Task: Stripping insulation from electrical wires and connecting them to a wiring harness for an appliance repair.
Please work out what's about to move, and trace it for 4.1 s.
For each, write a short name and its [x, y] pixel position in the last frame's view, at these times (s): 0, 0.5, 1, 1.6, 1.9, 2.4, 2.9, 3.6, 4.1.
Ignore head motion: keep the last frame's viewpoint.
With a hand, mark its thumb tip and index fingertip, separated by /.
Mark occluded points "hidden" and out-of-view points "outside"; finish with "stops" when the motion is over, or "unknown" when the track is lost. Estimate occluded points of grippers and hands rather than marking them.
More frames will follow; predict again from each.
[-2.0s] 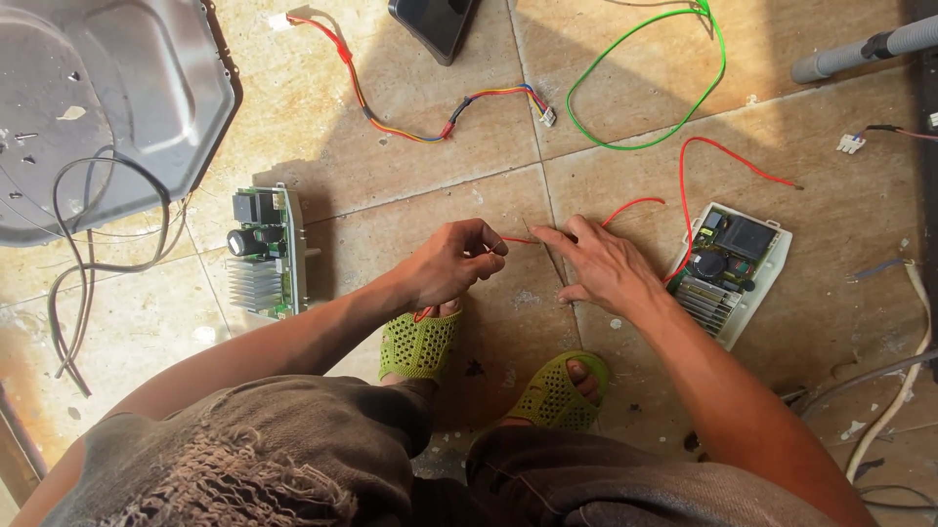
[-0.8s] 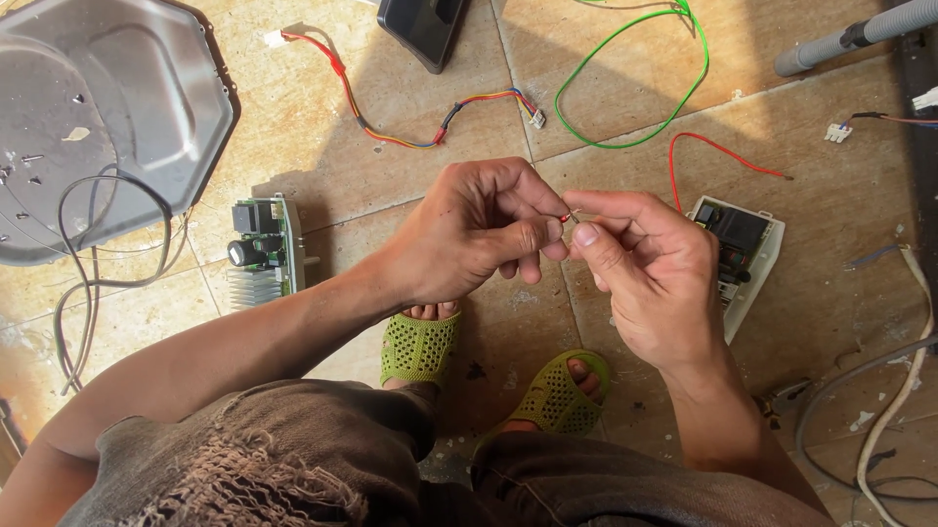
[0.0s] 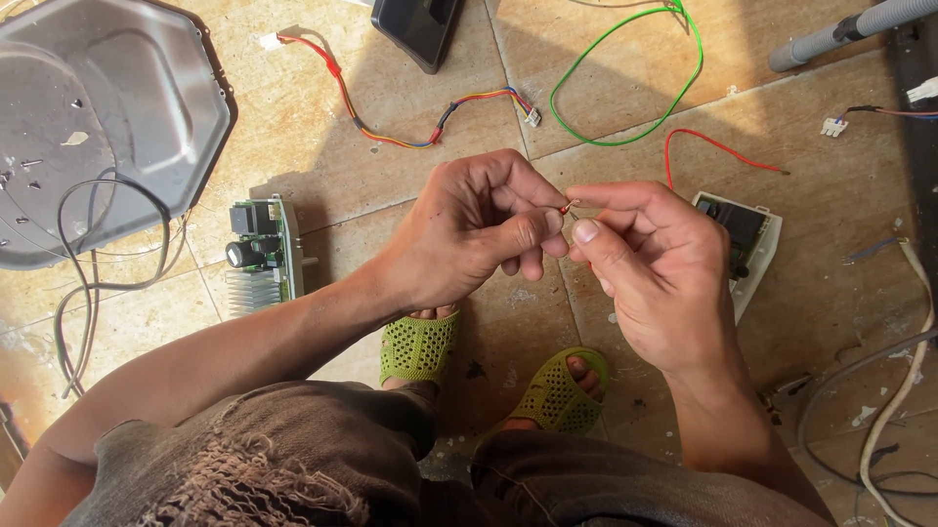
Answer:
red wire with stripped ends: [564, 209] [566, 219] [555, 205] [565, 216] [560, 216] [564, 219] [561, 220] [567, 217] [562, 245]
left hand: [547, 230]/[549, 218] [548, 240]/[551, 228] [539, 222]/[545, 211] [551, 233]/[550, 224] [544, 236]/[549, 222] [551, 237]/[549, 227] [548, 236]/[547, 228] [550, 235]/[551, 226] [545, 259]/[550, 251]
right hand: [581, 237]/[576, 200] [578, 235]/[578, 217] [606, 228]/[612, 177] [593, 215]/[591, 202] [585, 248]/[579, 201] [581, 229]/[582, 214] [574, 245]/[569, 212] [588, 245]/[576, 210] [757, 208]/[771, 197]

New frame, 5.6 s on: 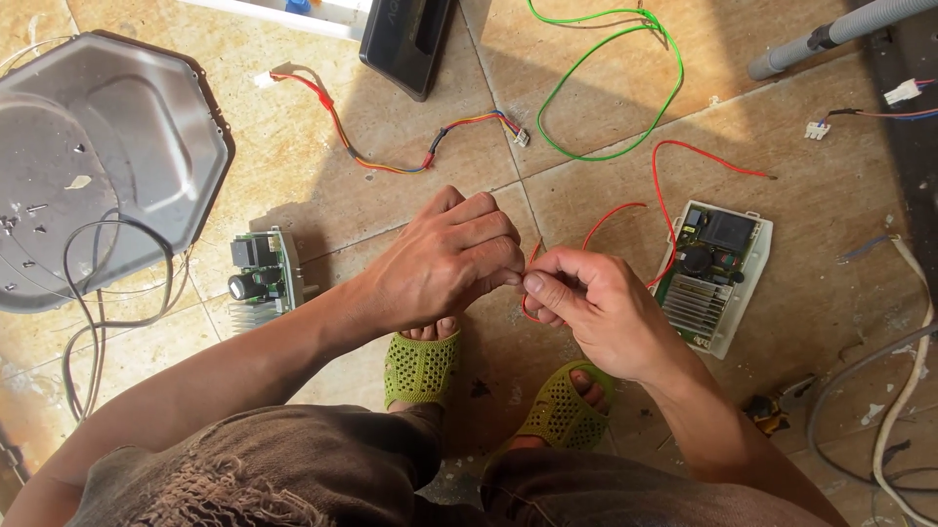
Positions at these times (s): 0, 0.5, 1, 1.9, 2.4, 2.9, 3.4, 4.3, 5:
red wire with stripped ends: [529, 278] [649, 248] [676, 249] [704, 250] [582, 241] [571, 257] [698, 280] [632, 340] [583, 333]
multicolored wiring harness with white connectors: [393, 168] [393, 168] [393, 168] [400, 201] [429, 248] [463, 272] [475, 351] [500, 289] [410, 140]
left hand: [529, 278]/[509, 269] [529, 268]/[513, 265] [520, 267]/[509, 264] [519, 192]/[512, 196] [406, 174]/[400, 124] [455, 180]/[462, 161] [497, 243]/[516, 206] [476, 270]/[497, 217] [549, 267]/[547, 255]
right hand: [531, 281]/[529, 300] [530, 283]/[542, 274] [533, 271]/[534, 278] [870, 225]/[882, 233] [569, 152]/[557, 150] [535, 211]/[538, 198] [626, 262]/[641, 250] [630, 294]/[640, 275] [590, 288]/[591, 278]

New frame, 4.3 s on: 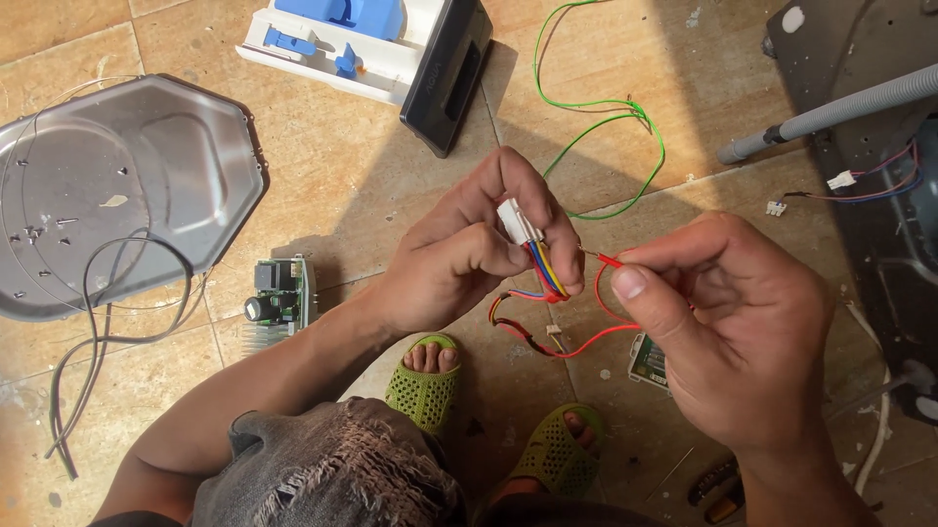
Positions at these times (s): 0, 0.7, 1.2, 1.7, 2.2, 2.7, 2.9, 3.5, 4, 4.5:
red wire with stripped ends: [630, 326] [592, 319] [664, 336] [602, 272] [615, 276] [604, 262] [597, 246] [593, 248] [564, 191] hidden
multicolored wiring harness with white connectors: [516, 294] [450, 168] [430, 177] [508, 165] [421, 276] [405, 265] [404, 266] [407, 268] [429, 231] hidden
pliers with black and yellow handles: [718, 487] [718, 487] [718, 487] [718, 487] [750, 450] [662, 328] [639, 307] [622, 277] [589, 265] [601, 245]
left hand: [509, 263]/[531, 220] [570, 259]/[567, 252] [583, 238]/[591, 219] [585, 279]/[580, 285] [602, 284]/[597, 292] [589, 270]/[588, 275] [582, 253]/[579, 263] [582, 259]/[563, 274] [594, 246]/[572, 273] [558, 205]/[527, 222]
right hand: [628, 291]/[636, 274] [595, 288]/[597, 278] [648, 229]/[668, 206] [674, 282]/[691, 266] [716, 447]/[771, 460] [634, 348]/[645, 363] [619, 327]/[611, 340] [600, 293]/[603, 319] [572, 270]/[576, 301] [588, 250]/[578, 288]

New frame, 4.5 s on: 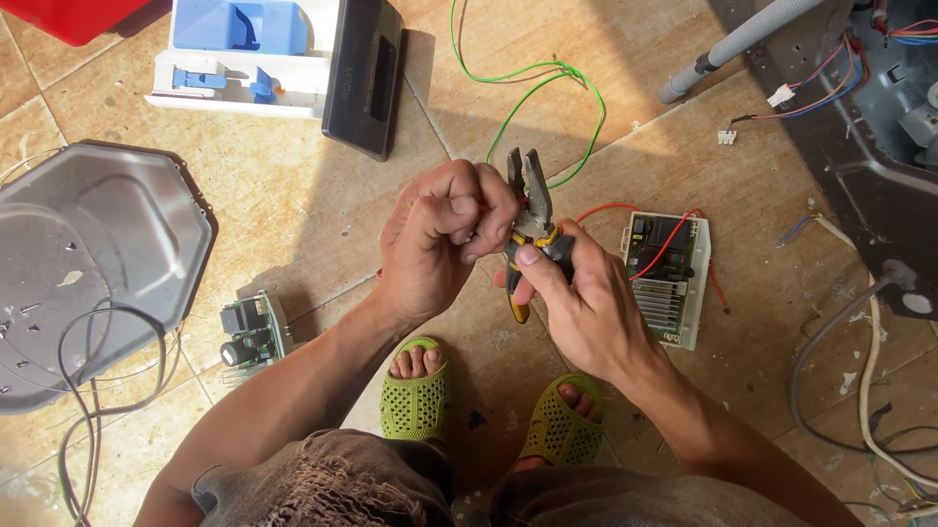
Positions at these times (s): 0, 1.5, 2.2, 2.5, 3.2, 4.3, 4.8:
red wire with stripped ends: hidden [471, 203] [580, 267] [530, 312] [558, 248] [543, 273] [535, 324]
multicolored wiring harness with white connectors: hidden [441, 307] [414, 230] [443, 313] [417, 189] [415, 190] [465, 280]
pliers with black and yellow handles: [533, 234] [806, 357] hidden hidden hidden hidden hidden
left hand: [473, 209]/[448, 231] [403, 170]/[405, 243] [565, 279]/[544, 292] [426, 207]/[461, 228] [528, 289]/[498, 294] [520, 275]/[516, 269] [539, 289]/[537, 274]
right hand: [520, 243]/[524, 280] [853, 361]/[823, 413] [607, 243]/[581, 236] [595, 293]/[578, 295] [551, 304]/[567, 291] [551, 293]/[547, 279] [573, 282]/[575, 266]

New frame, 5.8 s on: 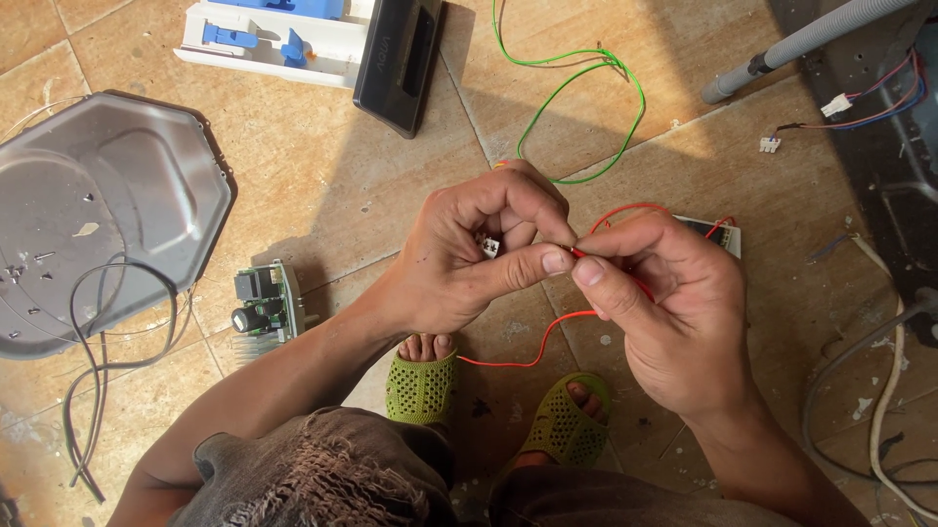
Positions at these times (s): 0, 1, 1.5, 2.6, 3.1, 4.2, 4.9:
red wire with stripped ends: [569, 316] [578, 289] [599, 282] [658, 271] [640, 268] [639, 267] [623, 260]
multicolored wiring harness with white connectors: [490, 246] [468, 326] [541, 262] [547, 304] [543, 300] [530, 268] [513, 291]
left hand: [564, 266]/[558, 247] [561, 274]/[505, 241] [530, 210]/[544, 171] [512, 186]/[540, 191] [530, 192]/[544, 186] [550, 222]/[536, 188] [547, 224]/[534, 200]
right hand: [584, 278]/[587, 262] [618, 266]/[627, 249] [607, 260]/[617, 240] [594, 238]/[616, 230] [596, 233]/[617, 232] [598, 243]/[611, 227] [584, 245]/[592, 230]

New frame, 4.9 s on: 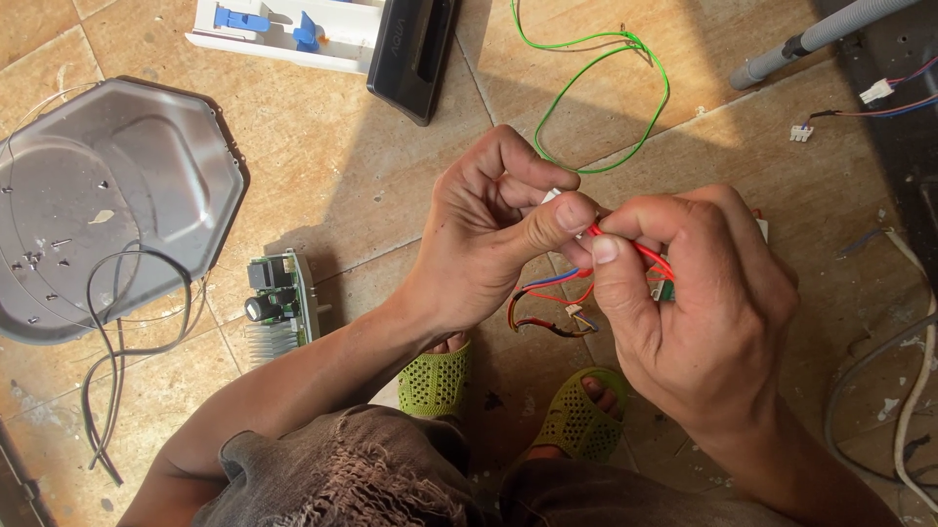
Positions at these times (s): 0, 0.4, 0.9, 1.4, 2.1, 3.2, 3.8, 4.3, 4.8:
red wire with stripped ends: [651, 255] [655, 247] [661, 249] [674, 248] [670, 269] [666, 313] [700, 312] [685, 288] [698, 183]
multicolored wiring harness with white connectors: [533, 285] [528, 287] [529, 296] [552, 280] [620, 208] [690, 133] [637, 150] [642, 130] [629, 138]
left hand: [572, 216]/[557, 191] [577, 218]/[561, 189] [584, 221]/[568, 196] [577, 223]/[591, 181] [578, 248]/[588, 207] [586, 272]/[588, 222] [593, 274]/[592, 212] [580, 265]/[579, 212] [588, 263]/[583, 206]
right hand: [608, 239]/[619, 224] [610, 231]/[620, 220] [611, 232]/[626, 228] [626, 242]/[643, 217] [624, 247]/[642, 229] [614, 270]/[657, 258] [624, 234]/[639, 233] [616, 255]/[656, 237] [619, 238]/[642, 221]

